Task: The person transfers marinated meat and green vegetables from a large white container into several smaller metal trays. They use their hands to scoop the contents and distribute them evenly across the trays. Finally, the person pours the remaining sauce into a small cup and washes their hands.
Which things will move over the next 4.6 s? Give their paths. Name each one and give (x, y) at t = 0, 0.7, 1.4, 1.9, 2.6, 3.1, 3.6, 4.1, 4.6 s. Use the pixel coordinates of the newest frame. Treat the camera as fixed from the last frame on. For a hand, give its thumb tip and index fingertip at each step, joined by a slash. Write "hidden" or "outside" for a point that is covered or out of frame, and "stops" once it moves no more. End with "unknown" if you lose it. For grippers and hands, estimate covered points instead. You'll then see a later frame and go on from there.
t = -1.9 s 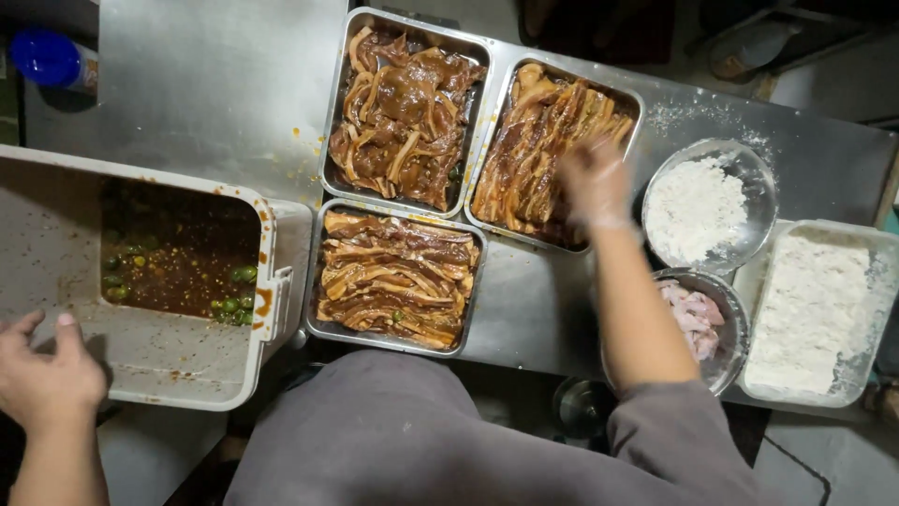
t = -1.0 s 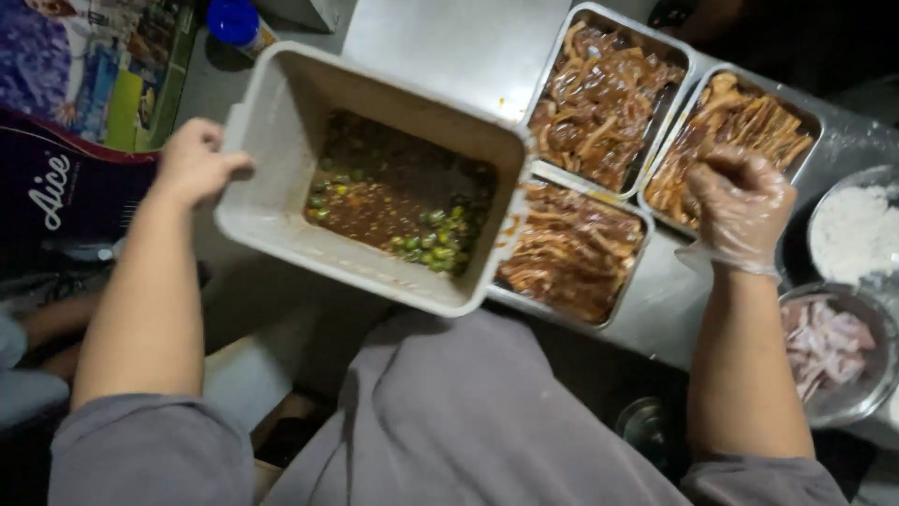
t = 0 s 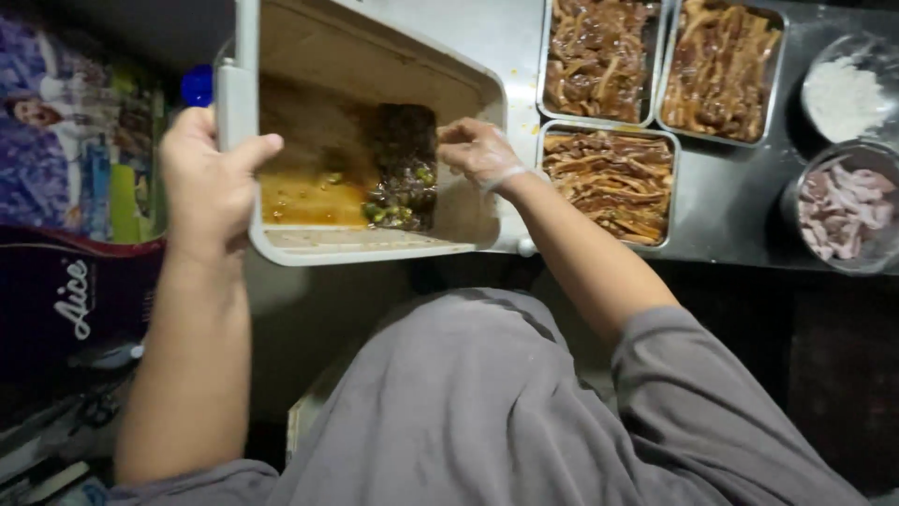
large white plastic container: (368, 138) (373, 158) (428, 145) (452, 139) (463, 134) (459, 132) (443, 117) (447, 120) (487, 95)
handful of small green citrus fruits: hidden (381, 218) (543, 148) (613, 164) (613, 180) stops
handful of small green citrus fruits: hidden hidden hidden hidden (475, 175) (454, 189) (525, 106) (606, 38) (615, 26)
left hand: (280, 141)/(246, 130) (306, 180)/(266, 149) (388, 173)/(353, 184) (413, 176)/(387, 188) (430, 168)/(404, 165) (404, 170)/(372, 181) (394, 154)/(360, 163) (419, 166)/(397, 177) (460, 137)/(431, 141)
right hand: (437, 156)/(440, 141) (392, 236)/(398, 200) (549, 161)/(547, 147) (601, 194)/(596, 165) (458, 180)/(465, 121) (461, 195)/(462, 186) (514, 132)/(506, 116) (594, 59)/(594, 33) (593, 40)/(592, 11)

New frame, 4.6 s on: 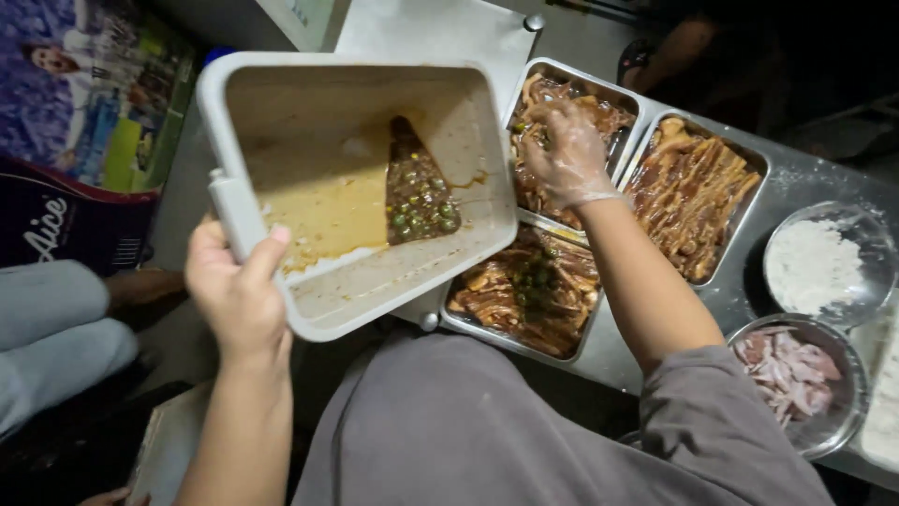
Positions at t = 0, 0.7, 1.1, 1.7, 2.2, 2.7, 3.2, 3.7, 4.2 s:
large white plastic container: (358, 186) (311, 193) (347, 205) (521, 169) (542, 160) (589, 173) (630, 200) (588, 151) (471, 153)
handful of small green citrus fruits: hidden (389, 223) (412, 233) (669, 148) (675, 185) (688, 195) stops
left hand: (283, 232)/(245, 231) (258, 229)/(224, 233) (277, 234)/(247, 225) (436, 210)/(404, 220) (480, 219)/(451, 236) (530, 223)/(506, 235) (560, 250)/(544, 253) (507, 205)/(477, 205) (374, 223)/(353, 210)
right hand: (520, 145)/(527, 117) (369, 240)/(395, 224) (409, 248)/(413, 225) (654, 170)/(656, 155) (677, 197)/(702, 172) (627, 178)/(621, 153) (508, 219)/(511, 214) (661, 172)/(664, 162) (613, 161)/(614, 160)

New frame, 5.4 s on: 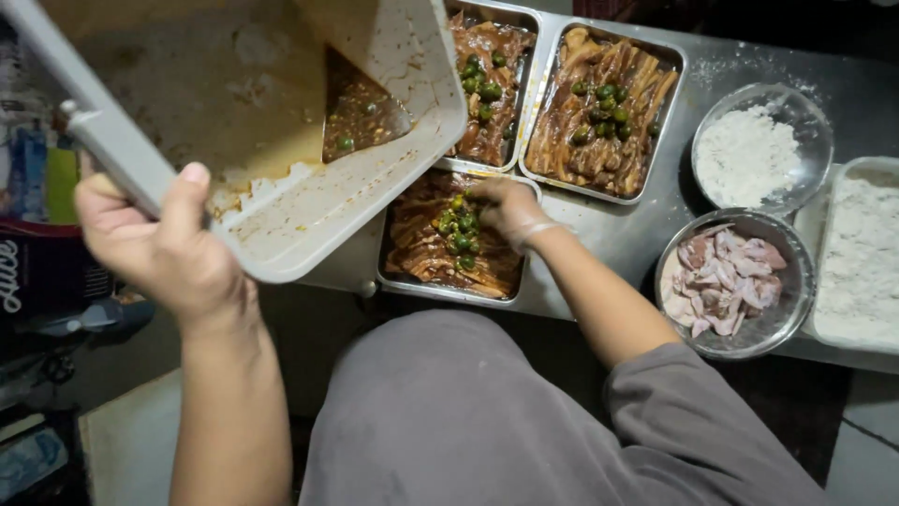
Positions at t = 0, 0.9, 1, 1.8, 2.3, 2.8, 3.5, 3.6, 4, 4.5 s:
large white plastic container: (260, 105) (287, 32) (289, 27) (284, 9) (294, 1) outside (590, 4) (595, 3) (621, 9) (627, 11)
left hand: (198, 173)/(146, 193) (315, 77)/(283, 103) (318, 75)/(285, 100) (315, 66)/(261, 66) (301, 61)/(256, 33) (415, 53)/outside (575, 66)/(535, 80) (583, 67)/(542, 87) (610, 72)/(568, 90) (617, 74)/(571, 94)
right hand: (487, 213)/(474, 190) (478, 227)/(482, 205) stops

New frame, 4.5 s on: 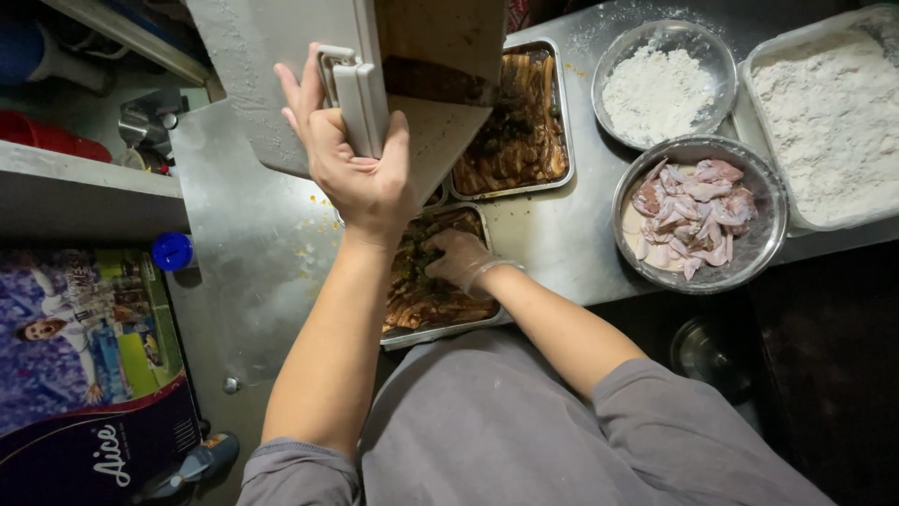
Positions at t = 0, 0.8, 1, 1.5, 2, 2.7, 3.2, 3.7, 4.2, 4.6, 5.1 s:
large white plastic container: (365, 77) (248, 118) (224, 130) (191, 160) (183, 163) (178, 160) (130, 225) (157, 295) (143, 316) outside outside
left hand: (395, 118)/(360, 150) (210, 180)/(182, 199) (214, 203)/(184, 215) (233, 217)/(206, 234) (235, 217)/(212, 244) (193, 223)/(100, 228) (79, 358)/(75, 333) (102, 382)/(104, 371) (93, 392)/(79, 392) outside outside
right hand: (427, 270)/(429, 246) (427, 274)/(429, 247) (428, 274)/(424, 249) (428, 275)/(428, 249) (428, 275)/(430, 248) (427, 272)/(422, 249) (417, 247)/(426, 246) (436, 225)/(445, 224) (375, 219)/(376, 234) (264, 258)/(265, 273) (23, 375)/(31, 384)

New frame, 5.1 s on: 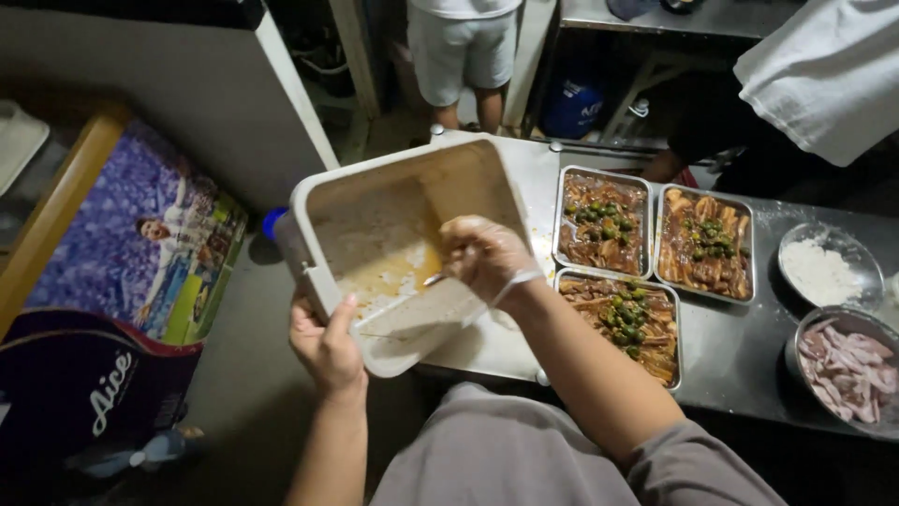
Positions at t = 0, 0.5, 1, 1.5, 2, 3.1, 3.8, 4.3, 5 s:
large white plastic container: (405, 250) (338, 235) (292, 235) (286, 222) (318, 186) (398, 147) (406, 148) (415, 151) (340, 178)
left hand: (353, 292)/(326, 295) (312, 301)/(282, 310) (281, 315)/(242, 327) (262, 318)/(210, 300) (318, 262)/(286, 268) (442, 233)/(410, 255) (454, 240)/(428, 265) (474, 249)/(447, 269) (315, 249)/(274, 226)
right hand: (451, 232)/(456, 241) (333, 263)/(350, 272) (293, 273)/(309, 279) (282, 265)/(296, 272) (324, 228)/(334, 234) (383, 227)/(385, 231) (426, 248)/(429, 251) (385, 218)/(390, 223) (371, 208)/(376, 198)

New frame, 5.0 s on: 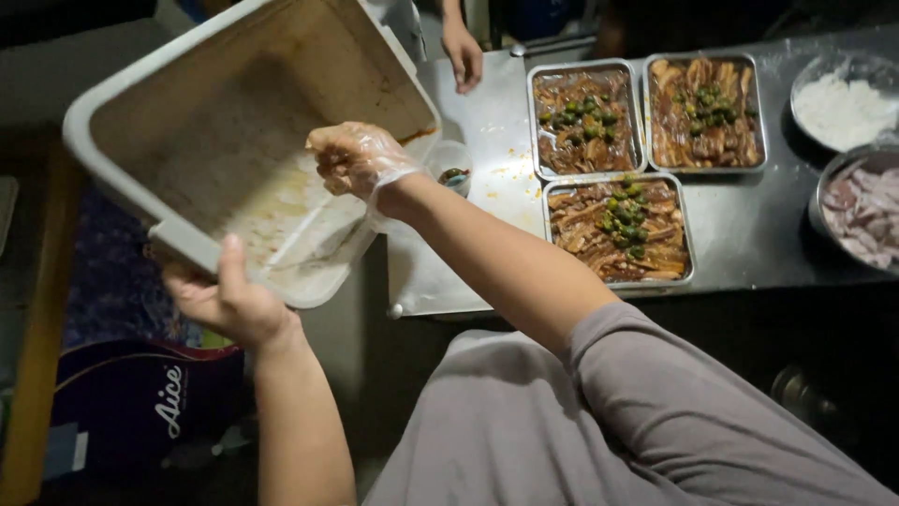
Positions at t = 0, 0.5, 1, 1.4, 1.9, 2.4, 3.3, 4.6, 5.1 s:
large white plastic container: (260, 152) (274, 279) (433, 288) (433, 235) (453, 224) (453, 224) (452, 229) hidden hidden
left hand: (242, 235)/(189, 222) (223, 387)/(216, 381) (348, 335)/(336, 322) (352, 255)/(337, 269) (443, 246)/(433, 267) (433, 216)/(422, 221) (431, 214)/(432, 213) (248, 225)/(252, 236) unknown
right hand: (308, 175)/(310, 163) (280, 266)/(292, 270) (420, 253)/(426, 255) (483, 232)/(491, 232) (476, 184)/(473, 187) (448, 199)/(446, 200) (475, 275)/(527, 251) (330, 14)/(338, 18) outside

